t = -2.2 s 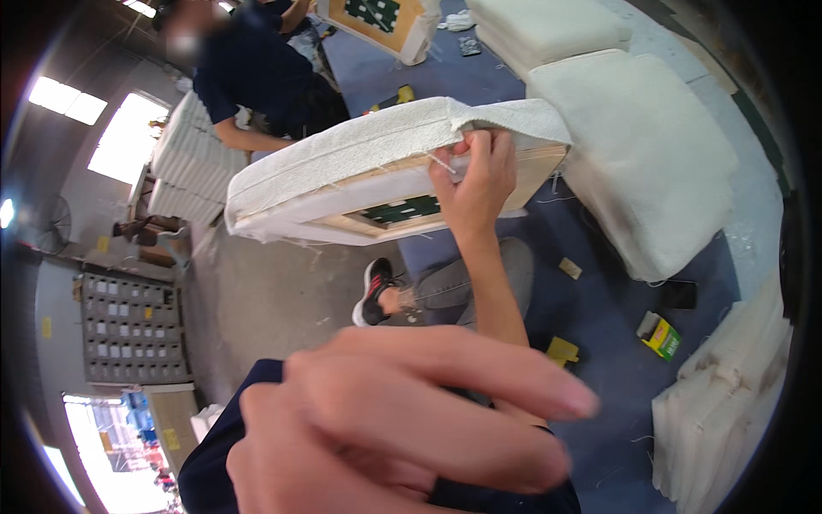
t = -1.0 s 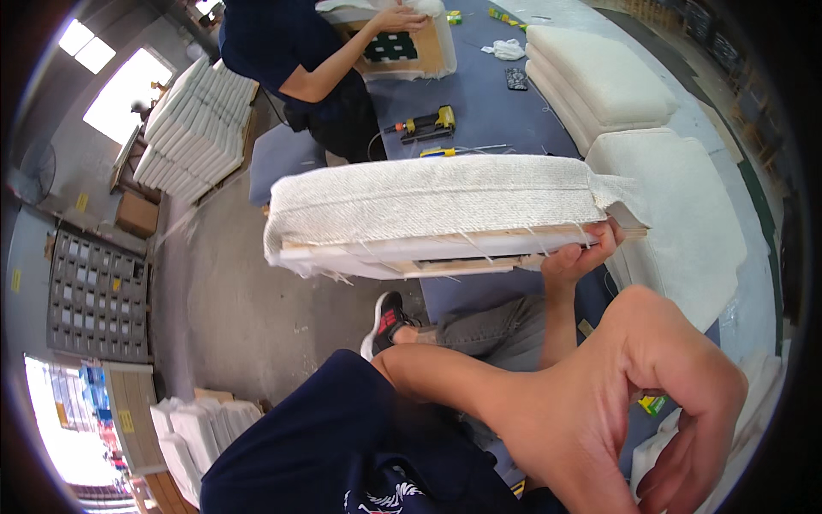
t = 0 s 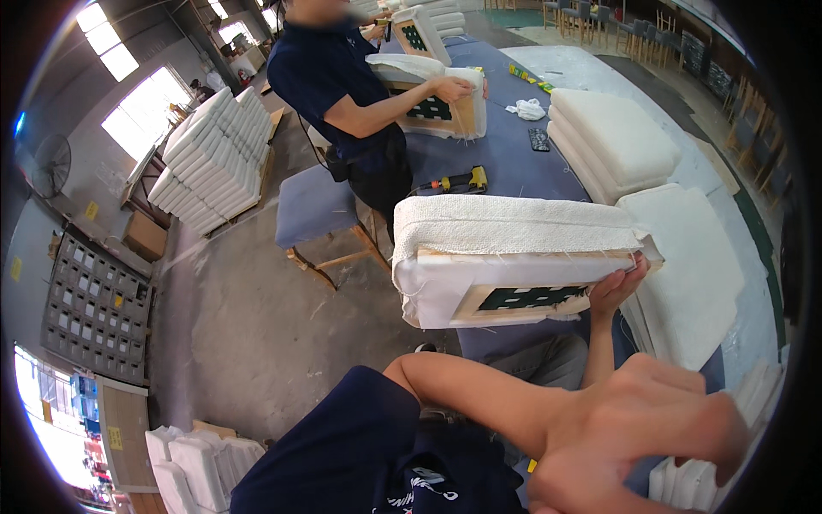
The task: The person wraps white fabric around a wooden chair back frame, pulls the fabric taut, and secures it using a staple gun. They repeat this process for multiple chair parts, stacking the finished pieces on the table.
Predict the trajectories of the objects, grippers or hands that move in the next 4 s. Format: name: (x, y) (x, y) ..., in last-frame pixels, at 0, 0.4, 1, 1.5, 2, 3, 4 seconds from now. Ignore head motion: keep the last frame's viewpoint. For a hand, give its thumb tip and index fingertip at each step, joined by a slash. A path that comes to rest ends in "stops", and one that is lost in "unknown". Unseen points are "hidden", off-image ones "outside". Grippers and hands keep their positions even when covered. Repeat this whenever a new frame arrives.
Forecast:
wooden chair back frame with white fabric: (516, 261) (518, 257) (536, 262) (516, 280) (499, 271) (514, 252) (552, 283)
left hand: outside/(695, 491) outside (617, 253)/(627, 230) (584, 273)/(605, 252) (607, 240)/(606, 230) (563, 172)/(577, 153) (619, 282)/(620, 274)
right hand: (621, 268)/(635, 251) (618, 262)/(632, 246) (618, 263)/(638, 245) (615, 267)/(621, 252) (626, 282)/(627, 264) (614, 251)/(616, 237) (607, 281)/(607, 261)

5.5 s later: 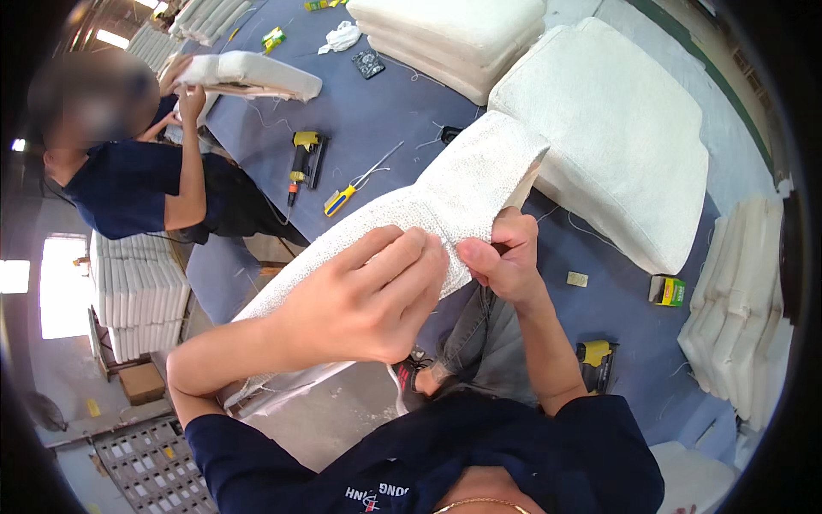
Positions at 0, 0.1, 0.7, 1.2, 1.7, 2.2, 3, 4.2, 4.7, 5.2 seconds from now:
wooden chair back frame with white fabric: (392, 257) (390, 251) (389, 232) (386, 307) (374, 322) (365, 312) (359, 307) (375, 328) (361, 341) (365, 306)
yellow and black staple gun: (595, 362) (595, 362) (595, 362) (595, 362) (595, 362) (595, 362) (592, 362) (522, 383) (517, 375) (603, 344)
left hand: (393, 300)/(428, 264) (390, 292)/(427, 254) (376, 290)/(413, 244) (431, 320)/(448, 291) (469, 233)/(462, 221) (474, 244)/(463, 208) (459, 240)/(462, 201) (459, 259)/(471, 227) (438, 279)/(454, 237) (479, 276)/(480, 251)
right hand: (458, 246)/(473, 276) (456, 237)/(470, 269) (452, 233)/(445, 266) (477, 257)/(471, 289) (469, 235)/(460, 270) (497, 233)/(467, 253) (576, 371)/(601, 358) (514, 322)/(510, 301) (496, 319)/(496, 314) (600, 338)/(607, 329)

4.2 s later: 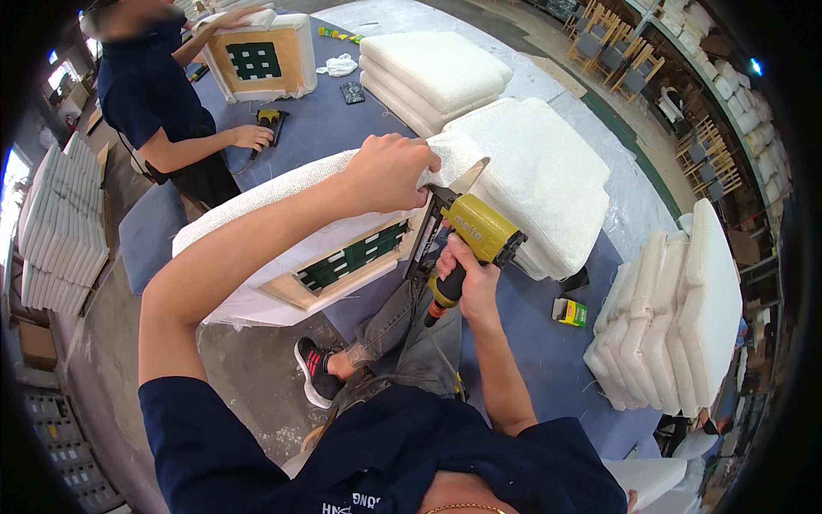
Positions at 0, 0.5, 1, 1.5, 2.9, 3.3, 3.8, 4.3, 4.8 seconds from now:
wooden chair back frame with white fabric: (337, 242) (329, 239) (328, 230) (330, 235) (322, 235) (320, 230) (320, 231) (313, 225) (250, 267)
yellow and black staple gun: (465, 244) (475, 238) (510, 356) (494, 360) stops
left hand: (416, 191)/(427, 173) (402, 197)/(418, 172) (426, 210)/(430, 191) (437, 218)/(442, 202) (415, 204)/(425, 175) (407, 187)/(415, 162) (414, 195)/(420, 167) (384, 183)/(384, 135) (281, 288)/(249, 218)
right hand: (451, 238)/(447, 228) (435, 242)/(434, 243) (509, 352)/(515, 345) (376, 334)/(372, 320) (357, 351)/(353, 347) (353, 344)/(351, 341) (365, 349)/(360, 343) (374, 288)/(364, 289) (385, 278)/(376, 274)

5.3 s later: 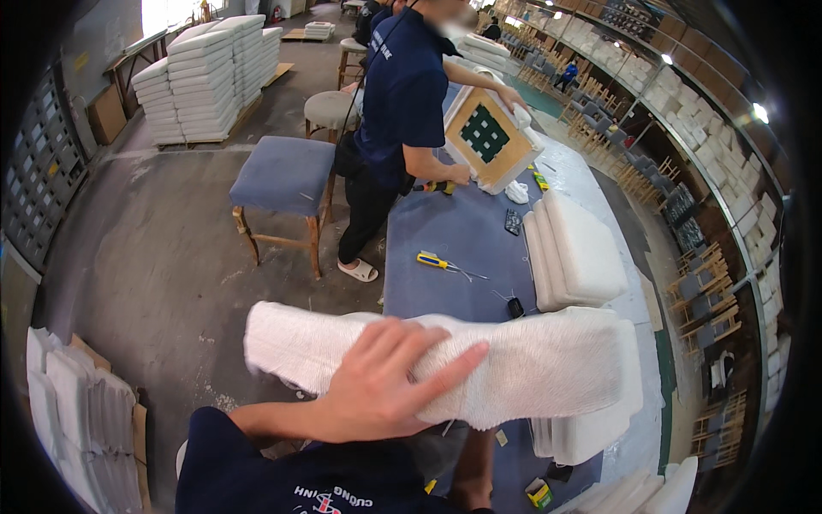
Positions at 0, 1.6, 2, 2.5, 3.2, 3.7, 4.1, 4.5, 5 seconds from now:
wooden chair back frame with white fabric: (437, 366) (513, 313) (519, 312) stops
left hand: (437, 403)/(481, 347) (606, 410)/(676, 471) (590, 441)/(652, 476) (584, 427)/(611, 500) (589, 433)/(611, 468) (592, 466)/(634, 400) (591, 467)/(620, 448) (564, 421)/(584, 369) (515, 318)/(514, 305)
right hand: (508, 337)/(495, 325) (536, 300)/(534, 291) stops

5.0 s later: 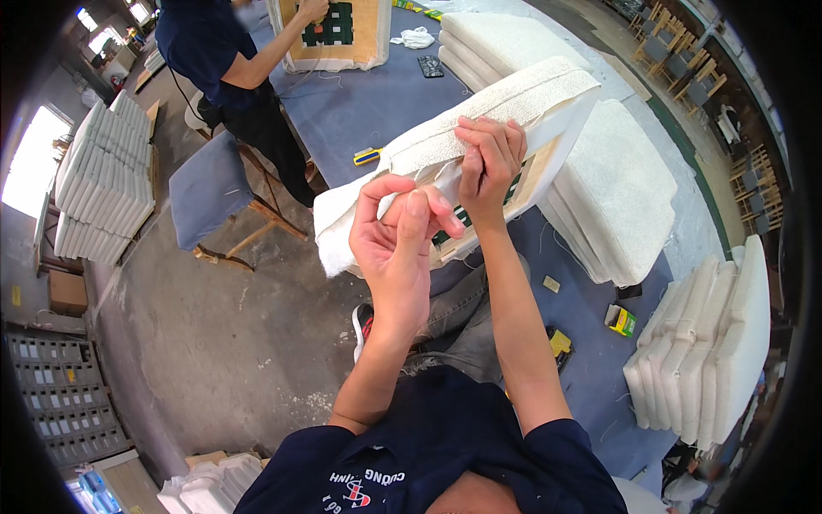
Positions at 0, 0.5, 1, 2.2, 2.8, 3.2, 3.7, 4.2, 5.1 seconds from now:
wooden chair back frame with white fabric: (456, 167) (453, 178) (479, 220) (457, 198) (436, 181) (430, 169) (452, 185) (478, 235) (471, 207)
left hand: (414, 201)/(410, 181) (404, 187)/(401, 164) (434, 222)/(445, 207) (444, 244)/(432, 247) (418, 217)/(403, 215) (404, 200)/(393, 198) (425, 248)/(416, 246) (448, 297)/(445, 292) (439, 262)/(438, 263)
right hand: (470, 146)/(460, 135) (472, 150)/(460, 137) (484, 242)/(491, 229) (461, 228)/(462, 199) (421, 181)/(434, 216) (414, 167)/(425, 198) (439, 222)/(442, 241) (476, 276)/(475, 291) (464, 245)/(466, 242)

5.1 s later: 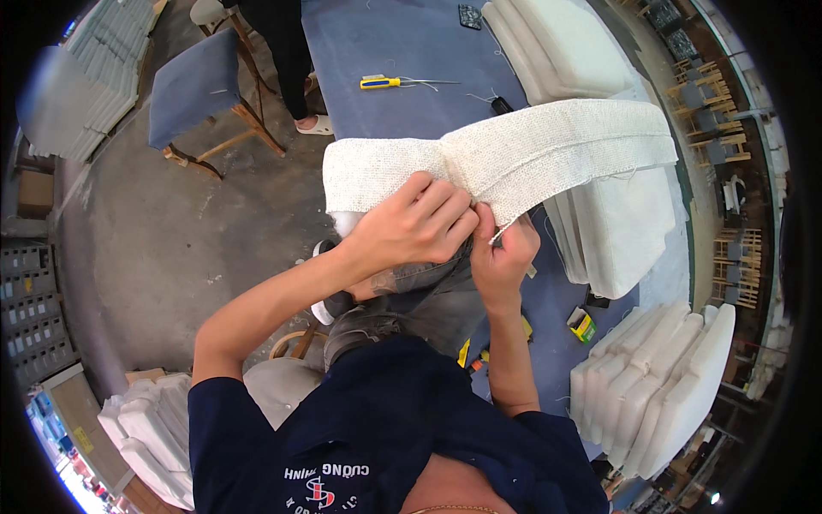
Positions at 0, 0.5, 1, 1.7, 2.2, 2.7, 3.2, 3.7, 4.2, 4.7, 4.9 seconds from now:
wooden chair back frame with white fabric: (498, 167) (518, 198) (553, 168) (541, 160) (508, 154) (501, 156) (520, 137) (535, 126) (530, 138) (458, 147) (456, 146)
yellow and black staple gun: (524, 332) (524, 332) (524, 332) (509, 336) (536, 308) (511, 266) (490, 245) (527, 324) (483, 358) (493, 353) (488, 350)
left hand: (443, 215)/(443, 217) (453, 268)/(473, 249) (459, 206)/(517, 168) (479, 179)/(532, 143) (478, 173)/(530, 139) (470, 168)/(528, 135) (443, 166)/(506, 126) (480, 174)/(504, 103) (476, 190)/(509, 98) (473, 188)/(478, 99) (459, 191)/(466, 102)
right hand: (479, 205)/(480, 203) (478, 243)/(484, 235) (463, 215)/(475, 203) (490, 339)/(518, 338) (528, 298)/(530, 293) (487, 252)/(504, 217) (457, 258)/(484, 218) (510, 325)/(528, 317) (487, 333)/(493, 329) (499, 336)/(511, 333) (499, 335)/(514, 329)

